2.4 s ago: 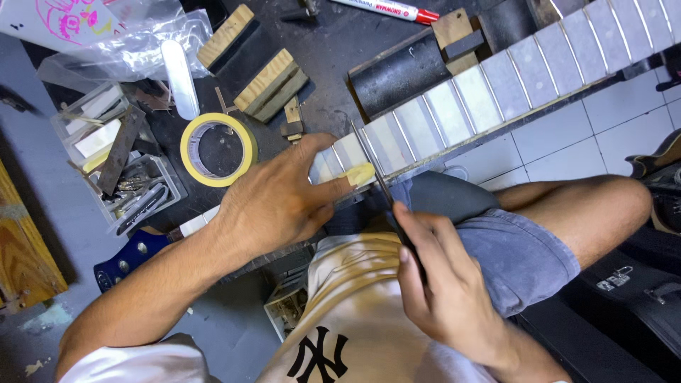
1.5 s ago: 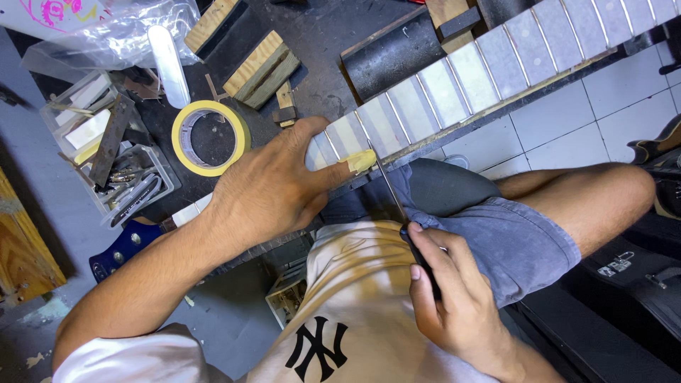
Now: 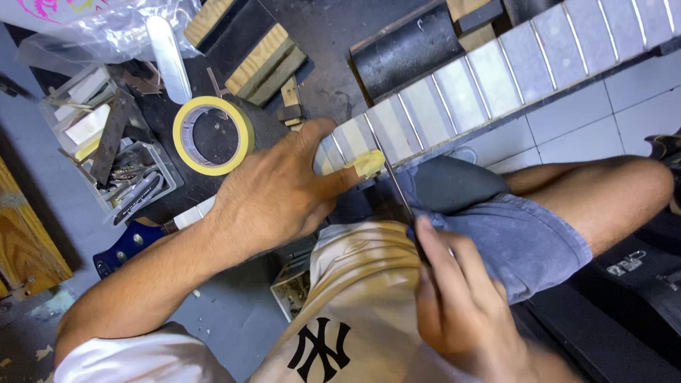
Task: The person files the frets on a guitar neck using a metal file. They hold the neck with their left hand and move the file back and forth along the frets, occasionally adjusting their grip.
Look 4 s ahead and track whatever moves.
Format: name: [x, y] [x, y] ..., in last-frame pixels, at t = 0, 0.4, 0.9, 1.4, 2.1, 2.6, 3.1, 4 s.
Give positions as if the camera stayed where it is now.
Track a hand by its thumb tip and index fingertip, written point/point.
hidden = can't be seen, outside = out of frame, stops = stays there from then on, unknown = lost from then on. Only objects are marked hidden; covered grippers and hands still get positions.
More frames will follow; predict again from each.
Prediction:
metal file with black and blue handle: [406, 209] [399, 204] [382, 152] [389, 186] [394, 191] [413, 223] [439, 198] [391, 165]
right hand: [422, 265]/[418, 214] [419, 263]/[414, 221] [401, 233]/[400, 169] [407, 248]/[403, 190] [409, 250]/[408, 200] [430, 272]/[427, 229] [466, 254]/[464, 204] [421, 240]/[414, 188]

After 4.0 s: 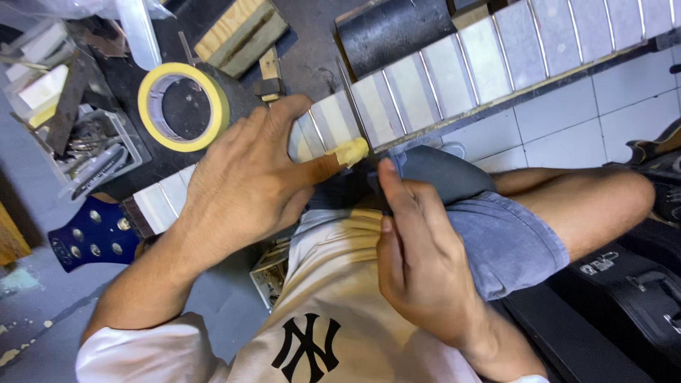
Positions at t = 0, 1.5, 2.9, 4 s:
metal file with black and blue handle: [369, 149] [397, 217] [397, 205] [387, 196]
left hand: [309, 177]/[334, 162] [302, 161]/[341, 153] [307, 168]/[331, 155] [308, 178]/[337, 157]
right hand: [396, 230]/[391, 175] [420, 268]/[414, 232] [412, 254]/[415, 206] [413, 255]/[408, 199]

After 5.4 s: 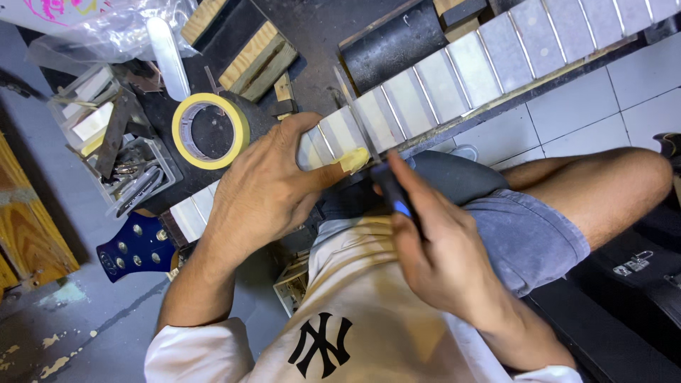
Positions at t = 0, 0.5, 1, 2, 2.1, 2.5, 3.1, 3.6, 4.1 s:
metal file with black and blue handle: [375, 155] [371, 152] [372, 155] [396, 209] [379, 171] [388, 189] [390, 213] [382, 207] [399, 222]
left hand: [323, 177]/[340, 166] [315, 176]/[335, 154] [323, 176]/[328, 159] [315, 178]/[349, 163] [315, 180]/[346, 164] [324, 176]/[345, 162] [327, 181]/[337, 172] [334, 180]/[335, 168] [331, 177]/[343, 166]
right hand: [406, 226]/[400, 162] [405, 224]/[393, 167] [408, 226]/[394, 172] [415, 258]/[415, 213] [406, 233]/[404, 185] [414, 248]/[412, 202] [409, 267]/[404, 227] [406, 258]/[397, 215] [419, 270]/[411, 229]

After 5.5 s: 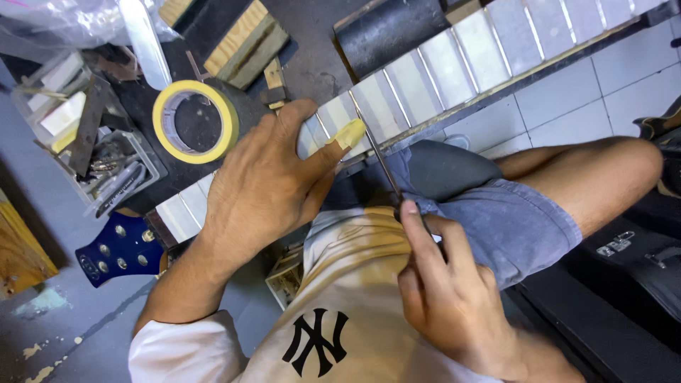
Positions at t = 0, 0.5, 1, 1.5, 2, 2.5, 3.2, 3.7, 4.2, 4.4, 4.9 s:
metal file with black and blue handle: [395, 189] [377, 154] [395, 195] [396, 198] [388, 188] [368, 138] [407, 153] [408, 211] [399, 171] [404, 207] [405, 194]
left hand: [329, 163]/[334, 139] [333, 163]/[339, 140] [333, 165]/[335, 152] [332, 164]/[341, 146] [339, 166]/[332, 147] [331, 169]/[342, 148] [327, 169]/[344, 151] [336, 172]/[342, 152] [337, 170]/[337, 160] [325, 166]/[348, 155] [333, 166]/[352, 155]
right hand: [405, 261]/[401, 197] [395, 230]/[395, 164] [402, 261]/[395, 206] [416, 259]/[404, 213] [413, 244]/[402, 200] [393, 219]/[375, 162] [433, 219]/[441, 157] [435, 266]/[430, 219] [420, 227]/[420, 182] [428, 258]/[423, 215] [432, 243]/[426, 196]

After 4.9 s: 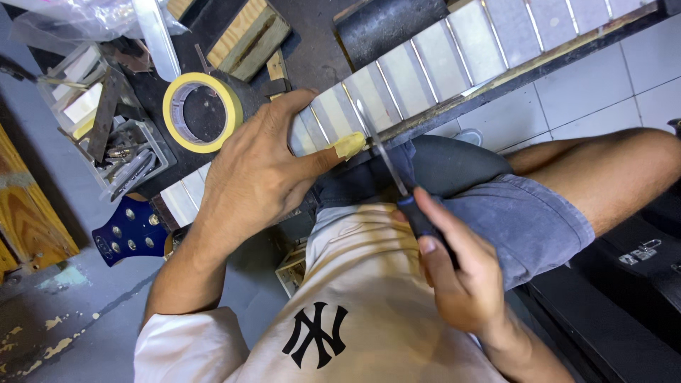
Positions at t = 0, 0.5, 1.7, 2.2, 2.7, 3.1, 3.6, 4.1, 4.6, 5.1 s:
metal file with black and blue handle: [400, 187] [394, 181] [368, 128] [365, 126] [367, 139] [373, 148] [380, 160] [372, 138] [395, 193] [392, 162]
left hand: [327, 157]/[346, 147] [332, 155]/[344, 146] [331, 157]/[329, 138] [330, 155]/[331, 136] [332, 156]/[331, 136] [328, 153]/[331, 141] [324, 157]/[335, 149] [317, 159]/[335, 151] [311, 161]/[338, 152] [329, 159]/[335, 157]
right hand: [424, 238]/[421, 190] [425, 230]/[417, 187] [386, 200]/[378, 145] [381, 200]/[375, 137] [380, 205]/[377, 142] [390, 214]/[379, 157] [404, 219]/[399, 160] [397, 207]/[395, 148] [414, 252]/[418, 202] [410, 218]/[412, 168]

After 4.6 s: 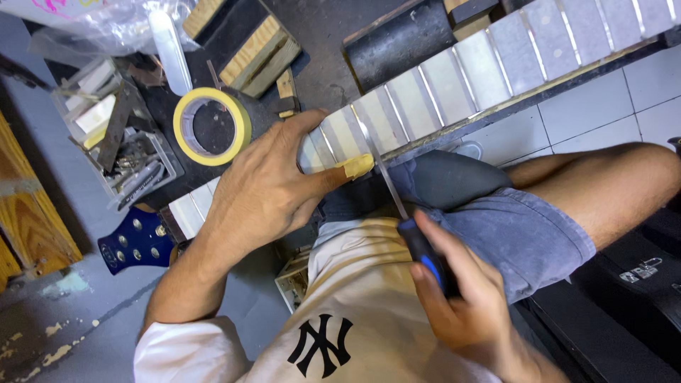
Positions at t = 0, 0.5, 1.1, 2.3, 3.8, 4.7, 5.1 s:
metal file with black and blue handle: [400, 210] [398, 179] [382, 175] [408, 221] [448, 169] [399, 215] [397, 178]
left hand: [319, 176]/[345, 169] [336, 175]/[343, 173] [335, 176]/[344, 169] [323, 178]/[344, 164] [332, 171]/[342, 154] [336, 172]/[338, 170] [341, 174]/[344, 160]
right hand: [418, 269]/[423, 219] [415, 236]/[418, 186] [408, 237]/[405, 186] [419, 279]/[405, 237] [463, 229]/[467, 182] [423, 258]/[412, 217] [421, 240]/[413, 184]

